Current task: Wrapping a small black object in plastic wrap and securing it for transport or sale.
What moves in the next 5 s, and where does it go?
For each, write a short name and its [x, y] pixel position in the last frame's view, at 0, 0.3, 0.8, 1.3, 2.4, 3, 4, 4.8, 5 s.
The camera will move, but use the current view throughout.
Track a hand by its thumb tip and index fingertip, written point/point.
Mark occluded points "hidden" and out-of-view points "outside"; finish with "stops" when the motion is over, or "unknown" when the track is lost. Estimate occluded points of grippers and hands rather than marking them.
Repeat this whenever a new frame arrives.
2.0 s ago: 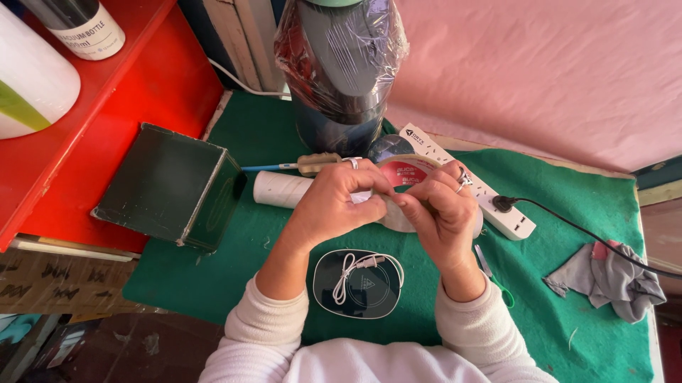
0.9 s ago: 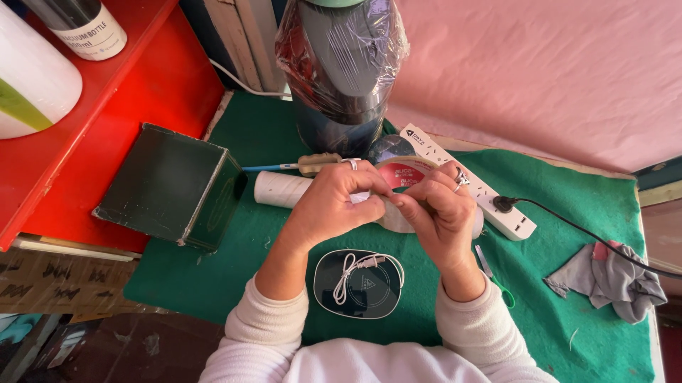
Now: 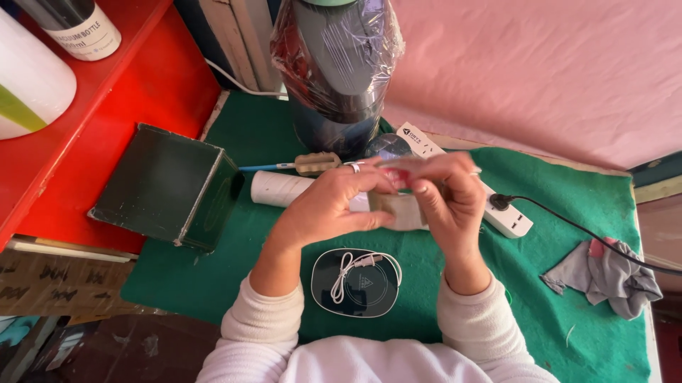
roll of clear packing tape: [403, 194] [397, 148] [372, 195] [352, 173] [350, 163] [353, 167] [356, 173] stops
left hand: [389, 228]/[396, 201] [391, 188]/[383, 167] [386, 245]/[348, 143] [379, 206]/[341, 132] [386, 190]/[346, 132] [377, 190]/[356, 133] [374, 200]/[360, 137] [373, 200]/[357, 138] [372, 199]/[355, 140]
right hand: [409, 188]/[415, 189] [377, 206]/[437, 127] [377, 225]/[391, 149] [359, 200]/[365, 188] [367, 188]/[379, 191] [372, 190]/[371, 180] [369, 189]/[367, 175] [368, 190]/[367, 172] [365, 191]/[378, 171]

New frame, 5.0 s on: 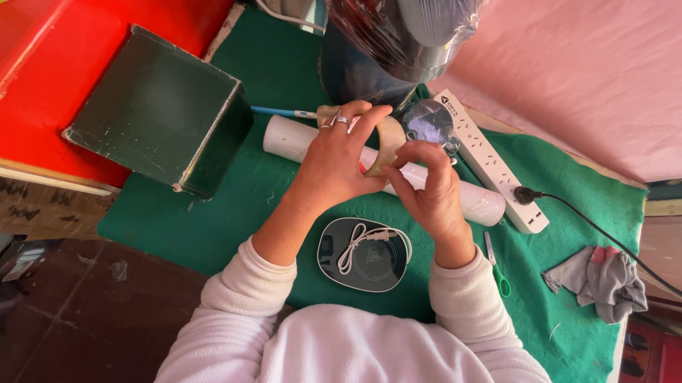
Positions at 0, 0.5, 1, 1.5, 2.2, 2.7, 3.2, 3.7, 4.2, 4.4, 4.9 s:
roll of clear packing tape: [378, 146] [378, 147] [381, 147] [383, 150] [377, 131] [376, 123] [388, 155] [380, 144] stops
left hand: [387, 177]/[385, 108] [387, 177]/[387, 108] [387, 176]/[393, 110] [395, 170]/[395, 113] [394, 165]/[381, 103] [398, 142]/[377, 107] [396, 183]/[401, 123] [379, 153]/[377, 118] [379, 147]/[379, 120] stops
right hand: [384, 168]/[409, 151] [391, 166]/[394, 157] [392, 169]/[393, 160] [394, 161]/[398, 159] [396, 169]/[411, 158] [374, 183]/[420, 139] [400, 180]/[406, 133] [402, 180]/[414, 155] [401, 170]/[410, 156] stops

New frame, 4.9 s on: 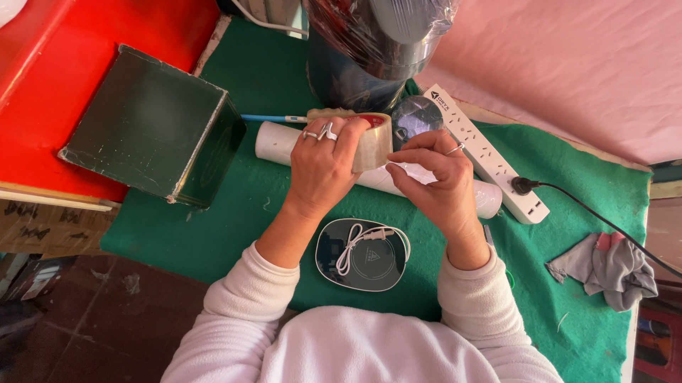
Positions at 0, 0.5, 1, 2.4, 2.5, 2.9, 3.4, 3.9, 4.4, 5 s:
roll of clear packing tape: [367, 144] [367, 145] [370, 148] [366, 145] [365, 145] [367, 149] [367, 147] [376, 148] [384, 147] [401, 140]
left hand: [363, 144]/[364, 120] [361, 145]/[366, 123] [366, 156]/[369, 128] [378, 155]/[365, 127] [380, 155]/[365, 125] [379, 160]/[367, 126] [376, 155]/[360, 123] [368, 155]/[367, 113] [356, 139]/[370, 128] [375, 151]/[370, 136]
right hand: [389, 172]/[392, 155] [391, 170]/[394, 158] [396, 167]/[400, 157] [388, 167]/[398, 156] [387, 167]/[399, 157] [396, 160]/[399, 150] [404, 163]/[405, 147] [377, 191]/[399, 140] [357, 184]/[379, 143] [369, 166]/[404, 147]

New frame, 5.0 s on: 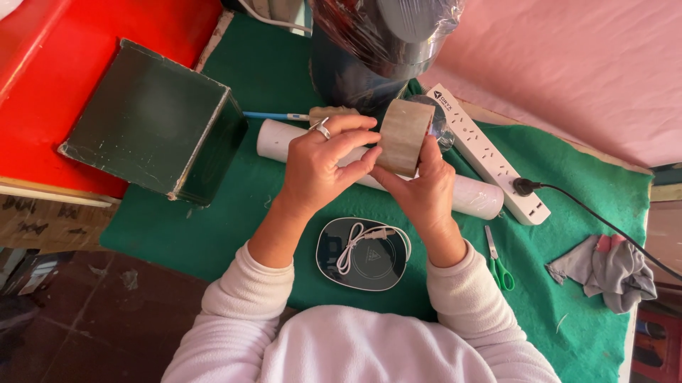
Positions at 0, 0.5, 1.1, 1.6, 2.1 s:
roll of clear packing tape: [404, 138] [410, 142] [408, 145] [405, 145] [390, 143]
left hand: [378, 149]/[374, 134] [374, 148]/[369, 136] [373, 150]/[366, 141] [370, 150]/[366, 141] [361, 148]/[358, 142]
right hand: [371, 164]/[407, 146] [368, 169]/[406, 154] [368, 175]/[404, 157] [369, 175]/[404, 157] [375, 192]/[396, 143]

